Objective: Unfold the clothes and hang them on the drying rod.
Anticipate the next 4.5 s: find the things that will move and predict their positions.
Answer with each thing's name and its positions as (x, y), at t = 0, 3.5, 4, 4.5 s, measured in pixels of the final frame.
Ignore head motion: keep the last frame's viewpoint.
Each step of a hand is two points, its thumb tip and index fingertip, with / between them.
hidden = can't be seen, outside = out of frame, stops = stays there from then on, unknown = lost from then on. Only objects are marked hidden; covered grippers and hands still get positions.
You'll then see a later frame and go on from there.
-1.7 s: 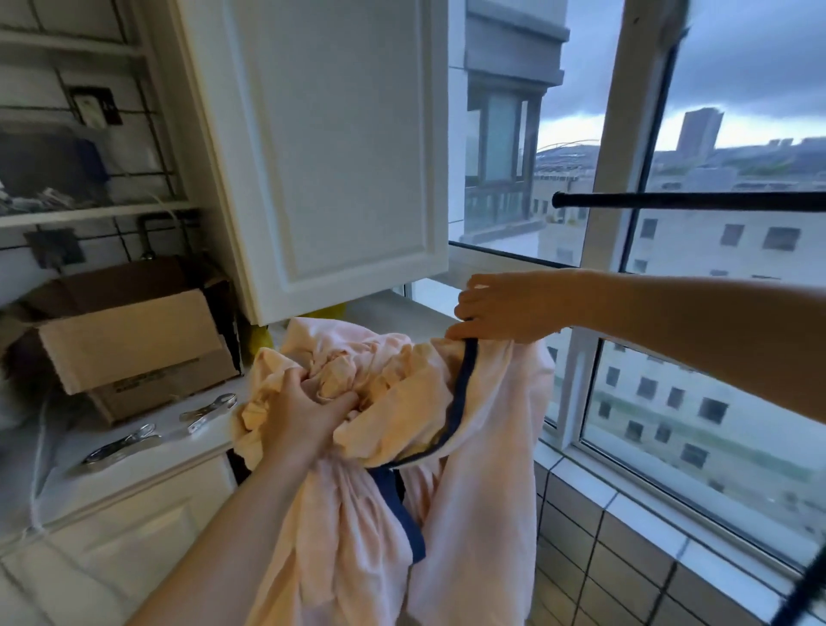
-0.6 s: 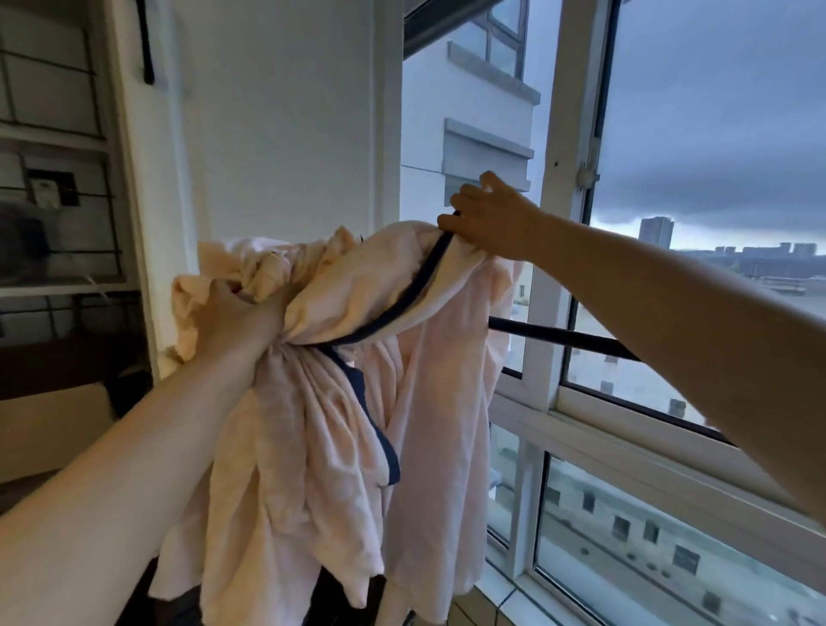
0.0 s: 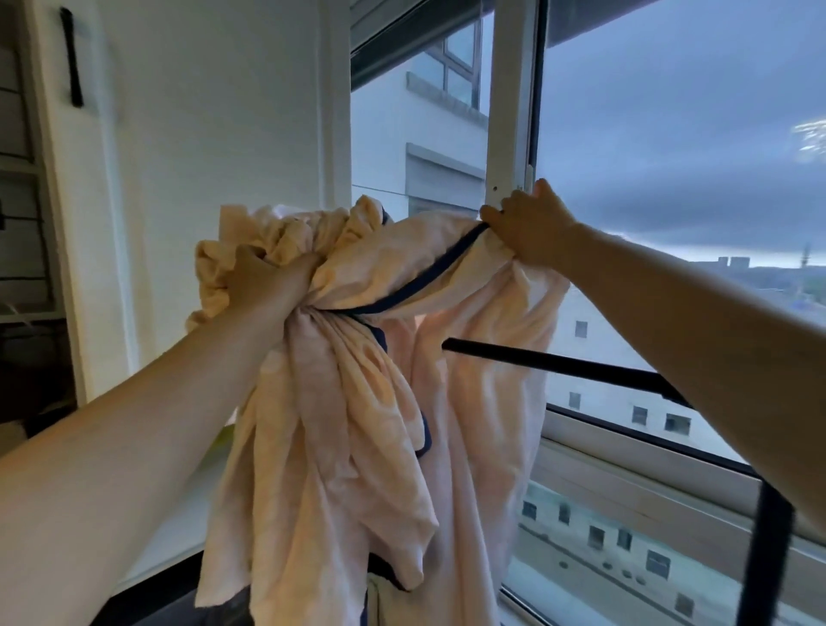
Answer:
peach sheet with navy trim: (374, 400) hidden (475, 477) (462, 538)

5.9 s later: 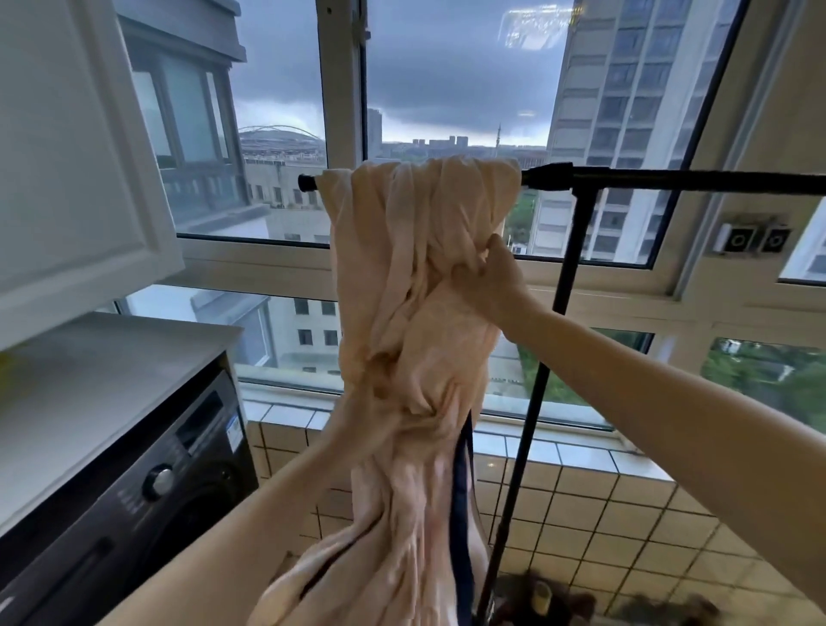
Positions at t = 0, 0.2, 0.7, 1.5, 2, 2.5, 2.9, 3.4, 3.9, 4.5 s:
peach sheet with navy trim: (413, 374) (413, 384) (426, 369) (383, 333) (382, 326) (440, 323) (422, 344) (419, 346) (419, 339) (410, 343)
left hand: (424, 405)/(393, 350) (379, 321)/(365, 306) (359, 276)/(331, 268) (371, 327)/(404, 294) (377, 259)/(377, 238) (430, 257)/(431, 248) (418, 293)/(421, 279) (400, 352)/(399, 349) (390, 302)/(384, 303) (384, 345)/(385, 344)
right hand: (456, 265)/(469, 253) (455, 284)/(466, 272) (465, 282)/(476, 270) (382, 267)/(446, 237) (422, 271)/(461, 219) (478, 175)/(488, 142) (442, 218)/(489, 166) (410, 354)/(465, 338) (437, 424)/(446, 413) (371, 346)/(437, 336)

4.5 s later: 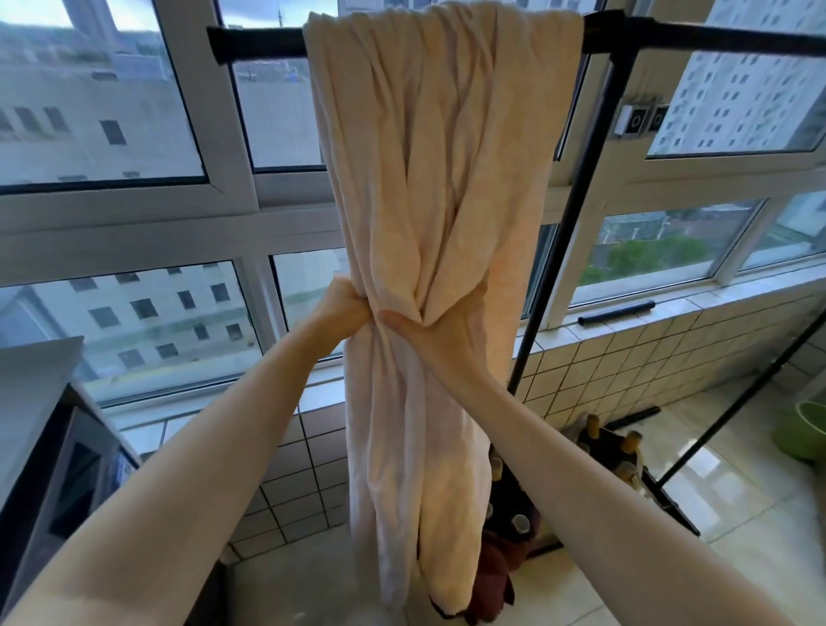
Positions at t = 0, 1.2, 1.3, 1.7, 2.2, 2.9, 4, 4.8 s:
peach sheet with navy trim: (426, 290) (423, 302) (422, 299) (421, 287) (442, 242) (458, 211) (462, 193) (458, 178)
left hand: (377, 301)/(385, 301) (368, 253)/(362, 246) (359, 236)/(348, 228) (318, 122)/(294, 85) (425, 57)/(402, 71) (400, 11)/(398, 18) (405, 50)/(389, 77) outside/(371, 8)
right hand: (390, 308)/(458, 273) (416, 372)/(462, 328) (425, 352)/(480, 309) (478, 200)/(553, 146) (434, 33)/outside (472, 19)/(412, 12) (460, 31)/(427, 6) (446, 26)/(427, 6)

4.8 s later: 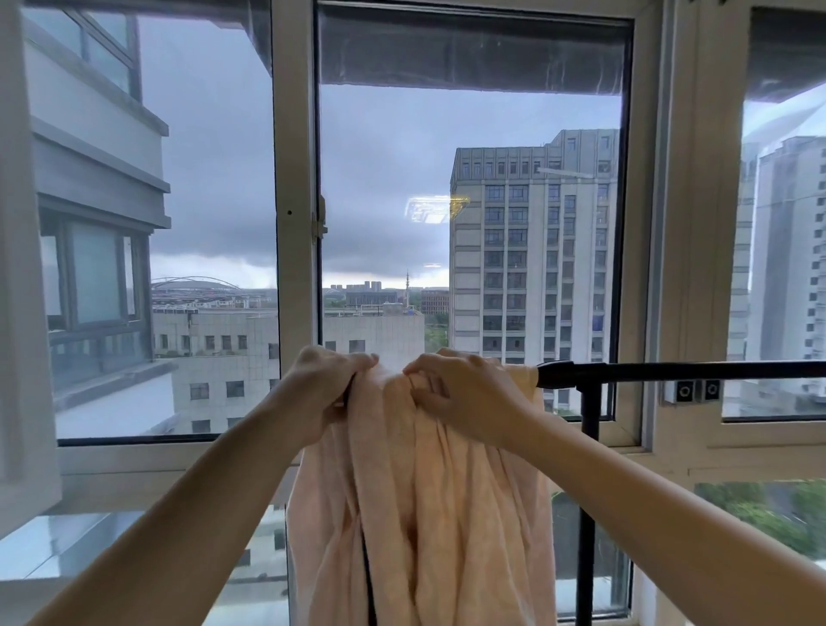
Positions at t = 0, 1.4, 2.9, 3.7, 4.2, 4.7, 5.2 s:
peach sheet with navy trim: (423, 497) (525, 489) (468, 534) (462, 566) (461, 567) (447, 602) (451, 596)
left hand: (377, 359)/(366, 375) (403, 336)/(410, 341) (340, 429)/(324, 410) (326, 534)/(324, 558) outside outside outside
right hand: (412, 388)/(405, 371) (531, 335)/(527, 341) (339, 417)/(348, 388) (362, 532)/(362, 534) outside outside outside

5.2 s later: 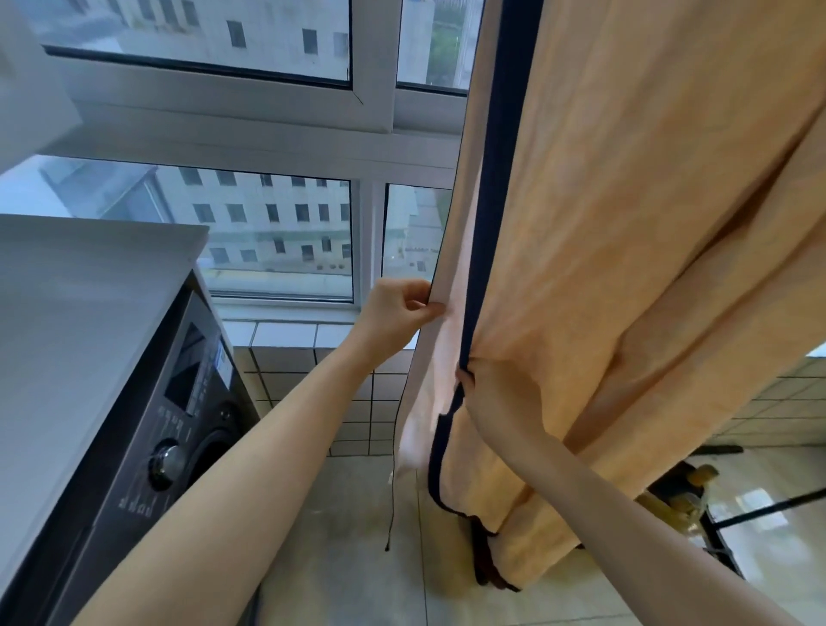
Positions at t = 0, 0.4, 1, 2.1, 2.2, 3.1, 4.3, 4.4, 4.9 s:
peach sheet with navy trim: (613, 265) (593, 272) (588, 270) (579, 267) (578, 270) (580, 264) (650, 247) (664, 243) (671, 190)
left hand: (442, 306)/(448, 296) (438, 292)/(428, 311) (401, 333)/(408, 334) (407, 346)/(418, 358) (407, 330)/(412, 328) (385, 341)/(382, 349) (451, 193)/(455, 182) (459, 150)/(461, 142) outside
right hand: (464, 361)/(465, 382) (460, 419)/(461, 439) (412, 326)/(436, 334) (411, 363)/(414, 388) (422, 368)/(426, 388) (385, 385)/(383, 408) (454, 299)/(438, 295) (500, 246)/(478, 239) outside

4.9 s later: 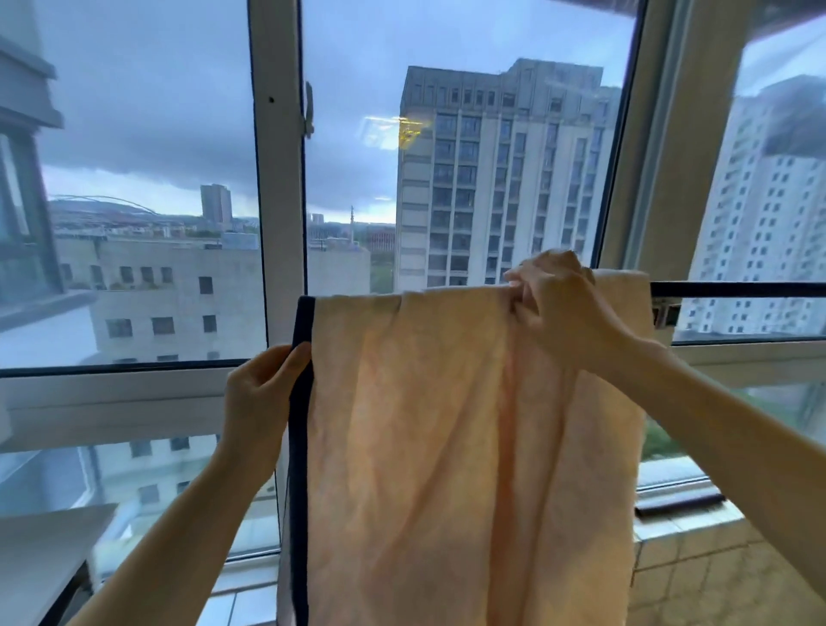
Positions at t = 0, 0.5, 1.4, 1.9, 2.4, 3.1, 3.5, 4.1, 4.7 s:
peach sheet with navy trim: (465, 452) (503, 435) (587, 429) (595, 421) (604, 411) (579, 411) (577, 406) (579, 406) (585, 405)
left hand: (307, 349)/(321, 354) (342, 330)/(355, 345) (396, 328)/(366, 319) (550, 291)/(543, 280) (496, 279)/(502, 280) (499, 283)/(502, 282) (496, 287)/(493, 274) (516, 280)/(520, 282) (525, 277)/(529, 279)
right hand: (514, 300)/(509, 278) (535, 278)/(526, 276) (630, 268)/(623, 272) (645, 264)/(636, 269) (691, 252)/(687, 263) (634, 278)/(630, 276) (621, 273)/(609, 263) (618, 277)/(625, 279) (696, 261)/(707, 263)

